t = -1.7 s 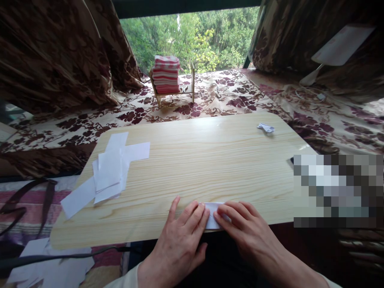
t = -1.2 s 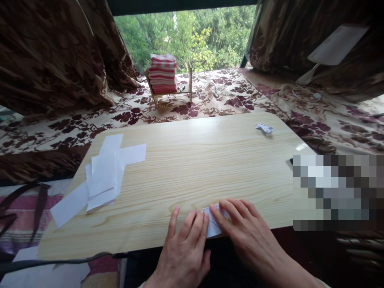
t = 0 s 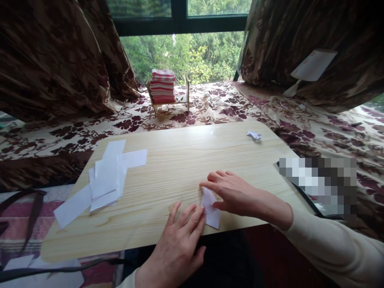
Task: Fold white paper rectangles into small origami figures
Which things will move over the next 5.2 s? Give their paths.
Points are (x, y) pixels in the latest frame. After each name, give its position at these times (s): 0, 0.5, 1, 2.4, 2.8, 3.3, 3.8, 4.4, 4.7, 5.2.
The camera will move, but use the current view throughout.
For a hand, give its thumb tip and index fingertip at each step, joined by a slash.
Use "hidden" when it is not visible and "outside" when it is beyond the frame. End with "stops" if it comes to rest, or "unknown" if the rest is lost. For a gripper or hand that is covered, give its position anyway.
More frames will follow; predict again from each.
white origami paper: (210, 210) (211, 210) (211, 212) (207, 211) (204, 212) stops
left hand: (201, 241)/(209, 217) (205, 246)/(209, 219) (203, 243)/(209, 219) (206, 242)/(208, 217) (200, 239)/(203, 219) (196, 239)/(202, 219) (194, 242)/(201, 220) (192, 244)/(201, 223) stops
right hand: (215, 204)/(204, 189) (211, 199)/(204, 189) (211, 198)/(203, 197) (209, 213)/(203, 214) (206, 212)/(202, 214) (202, 212)/(198, 214) (202, 215)/(197, 217) (202, 215)/(195, 217) (200, 215)/(197, 219) (202, 219)/(195, 217)

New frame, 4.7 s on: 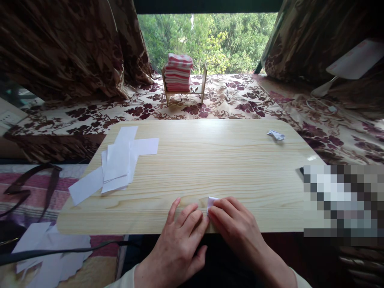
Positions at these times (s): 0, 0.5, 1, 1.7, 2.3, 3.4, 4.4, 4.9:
white origami paper: (214, 209) (214, 208) (215, 208) (213, 210) (217, 209) (219, 207) (218, 213) (211, 217)
left hand: (201, 242)/(212, 220) (201, 241)/(212, 220) (206, 239)/(210, 217) (213, 238)/(215, 215) (212, 236)/(216, 216) (219, 229)/(220, 207) (212, 233)/(216, 214) (205, 210)/(205, 208)
right hand: (212, 212)/(208, 216) (214, 216)/(206, 213) (227, 221)/(205, 214) (220, 210)/(207, 198) (227, 214)/(216, 200) (232, 220)/(218, 201) (235, 202)/(227, 191) (219, 214)/(220, 211)

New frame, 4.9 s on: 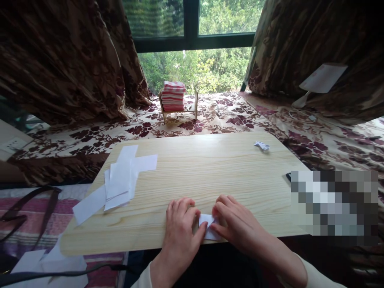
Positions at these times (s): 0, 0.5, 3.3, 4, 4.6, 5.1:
white origami paper: (208, 226) (208, 230) (242, 204) (202, 209) (194, 210) (191, 211)
left hand: (202, 220)/(202, 218) (198, 225)/(199, 221) (236, 195)/(233, 209) (190, 206)/(195, 222) (184, 209)/(196, 207) (189, 205)/(192, 197)
right hand: (216, 224)/(217, 220) (216, 228)/(216, 225) (250, 191)/(247, 209) (209, 198)/(209, 215) (200, 197)/(204, 217) (197, 217)/(190, 200)

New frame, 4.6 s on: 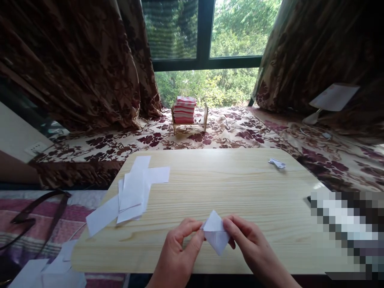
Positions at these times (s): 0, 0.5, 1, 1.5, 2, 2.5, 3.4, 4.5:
white origami paper: (216, 232) (211, 232) (213, 226) (214, 229) (215, 224) (215, 223) (216, 226) (216, 231)
left hand: (206, 231)/(217, 229) (209, 226)/(212, 216) (204, 233)/(210, 217) (204, 219)/(210, 220) (194, 222)/(195, 212) (205, 244)/(219, 245) (199, 246)/(211, 232) (206, 240)/(215, 239)
right hand: (222, 218)/(226, 240) (217, 239)/(210, 219) (220, 218)/(214, 232) (222, 225)/(220, 240) (224, 222)/(224, 238) (223, 222)/(224, 238) (222, 240)/(215, 239) (222, 239)/(218, 239)

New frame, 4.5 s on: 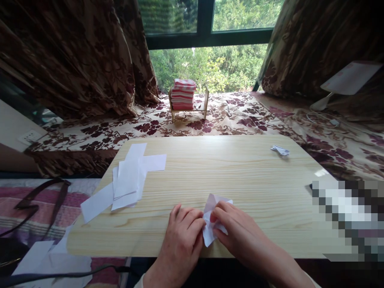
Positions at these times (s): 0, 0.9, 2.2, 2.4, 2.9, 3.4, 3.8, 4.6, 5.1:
white origami paper: (212, 218) (218, 216) (217, 223) (218, 222) (218, 223) (220, 236) (216, 236) (216, 233) (215, 232)
left hand: (201, 227)/(210, 226) (201, 230)/(214, 222) (199, 238)/(214, 238) (197, 237)/(215, 238) (199, 237)/(216, 240) (195, 245)/(215, 251) (201, 213)/(204, 216) (201, 209)/(203, 217) (200, 209)/(203, 217)
right hand: (218, 226)/(213, 226) (239, 225)/(233, 233) (241, 245)/(228, 242) (240, 246)/(227, 242) (240, 249)/(230, 247) (220, 209)/(209, 196) (219, 208)/(206, 196) (225, 211)/(223, 193) (220, 211)/(219, 217)

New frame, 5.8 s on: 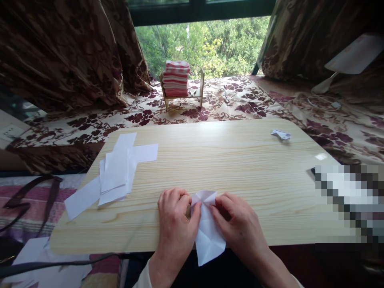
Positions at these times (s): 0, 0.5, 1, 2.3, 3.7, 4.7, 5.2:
white origami paper: (208, 227) (207, 227) (207, 228) (210, 239) (214, 242) stops
left hand: (194, 201)/(195, 209) (189, 206)/(195, 214) (191, 206)/(195, 214) (199, 218)/(204, 218) (198, 222)/(208, 216) (197, 229)/(205, 222) (198, 229)/(205, 220)
right hand: (213, 205)/(214, 214) (214, 206)/(216, 216) (214, 207)/(217, 217) (215, 218)/(212, 224) (220, 219)/(213, 222) (220, 220)/(210, 220) (222, 224)/(214, 227)

